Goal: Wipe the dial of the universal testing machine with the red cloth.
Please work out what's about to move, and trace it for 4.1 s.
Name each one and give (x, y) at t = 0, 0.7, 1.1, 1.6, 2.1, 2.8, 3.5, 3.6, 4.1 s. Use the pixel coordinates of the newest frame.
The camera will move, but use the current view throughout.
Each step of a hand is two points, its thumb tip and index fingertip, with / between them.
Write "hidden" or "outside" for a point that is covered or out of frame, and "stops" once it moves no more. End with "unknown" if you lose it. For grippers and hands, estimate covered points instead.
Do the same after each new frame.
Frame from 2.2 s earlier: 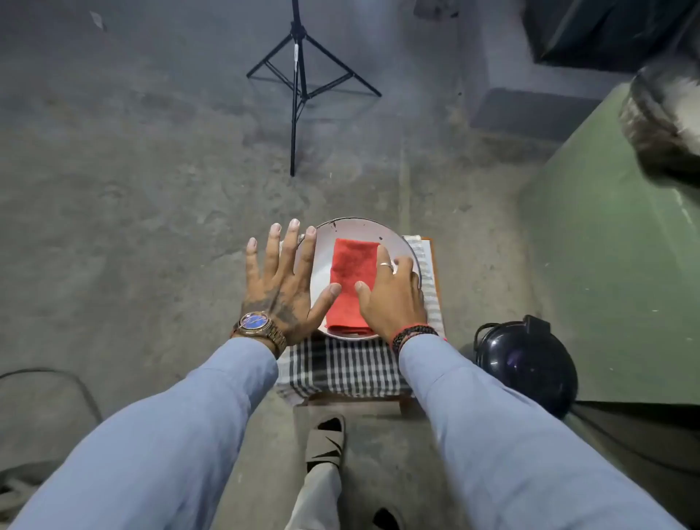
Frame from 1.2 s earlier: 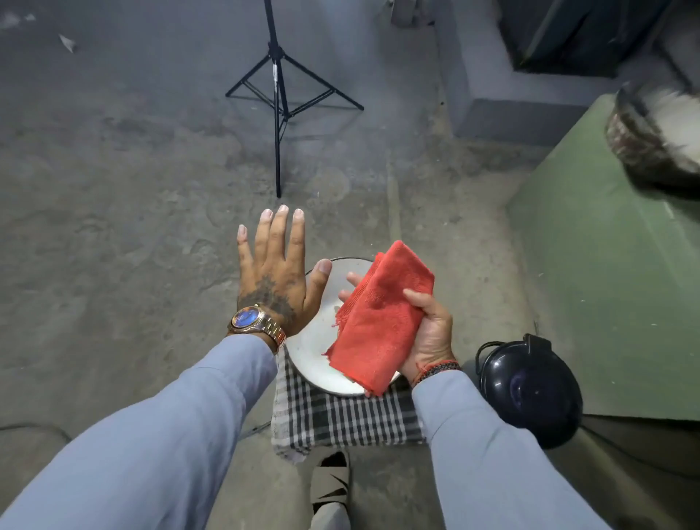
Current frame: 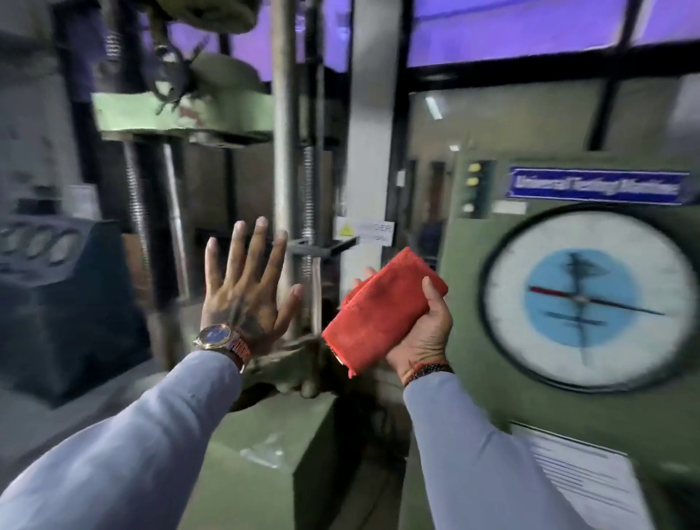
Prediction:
red cloth: (384, 311) (681, 296) (661, 272) (639, 251) (583, 233) (585, 234) (668, 268) (667, 267) (579, 231)
left hand: (295, 287)/(276, 234) (615, 264)/(594, 222) (586, 260)/(566, 227) (551, 259)/(532, 230) (536, 267)/(512, 239) (542, 272)/(517, 242) (581, 253)/(568, 224) (578, 255)/(566, 225) (536, 269)/(516, 243)
right hand: (413, 279)/(377, 272) outside/(671, 264) (679, 237)/(689, 238) (591, 239)/(620, 219) (558, 236)/(557, 214) (550, 239)/(548, 216) (633, 256)/(651, 237) (634, 255)/(650, 237) (546, 240)/(542, 218)

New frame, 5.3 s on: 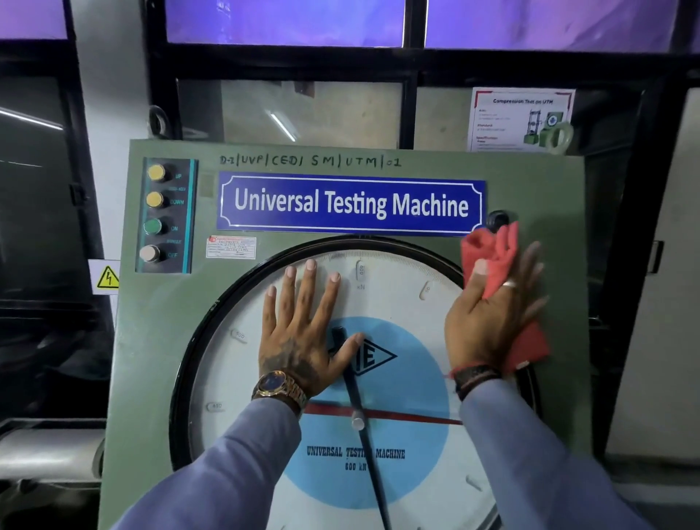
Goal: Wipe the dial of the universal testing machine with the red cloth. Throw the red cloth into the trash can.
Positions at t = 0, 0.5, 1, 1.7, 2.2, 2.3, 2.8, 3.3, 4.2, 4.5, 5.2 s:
red cloth: (501, 295) (373, 250) (372, 245) (362, 247) (290, 254) (335, 244) (488, 296) (389, 260) hidden hidden hidden
left hand: (356, 330)/(328, 275) (309, 347)/(276, 291) (306, 355)/(267, 302) (305, 360)/(271, 306) (296, 374)/(256, 321) (304, 361)/(268, 308) (336, 330)/(308, 272) (272, 310)/(228, 238) unknown
right hand: (481, 265)/(524, 236) (316, 262)/(317, 214) (309, 271)/(319, 213) (308, 274)/(307, 224) (261, 277)/(240, 247) (294, 263)/(279, 228) (426, 282)/(455, 239) (415, 202)/(399, 201) outside unknown

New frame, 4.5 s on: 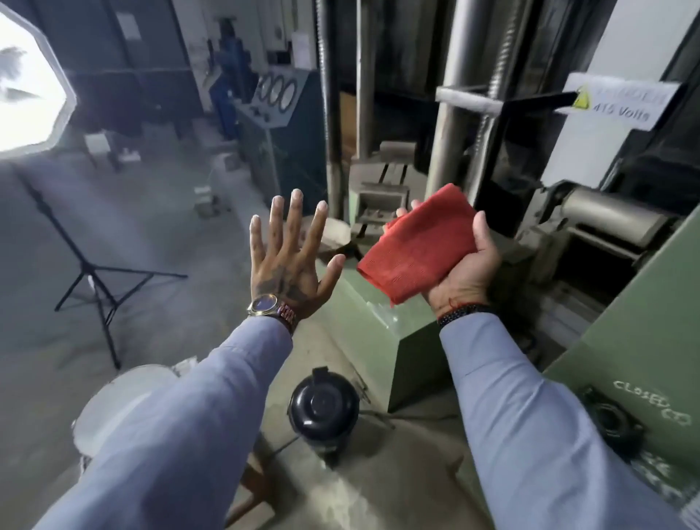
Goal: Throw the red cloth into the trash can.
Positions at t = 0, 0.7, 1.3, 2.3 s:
red cloth: (420, 244) (335, 357) (337, 372) (302, 369)
left hand: (339, 254)/(318, 203) (271, 359)/(256, 325) (282, 362)/(270, 334) (291, 358)/(283, 331)
right hand: (469, 216)/(423, 210) (354, 327)/(325, 327) (352, 343)/(329, 347) (348, 369)/(340, 393)

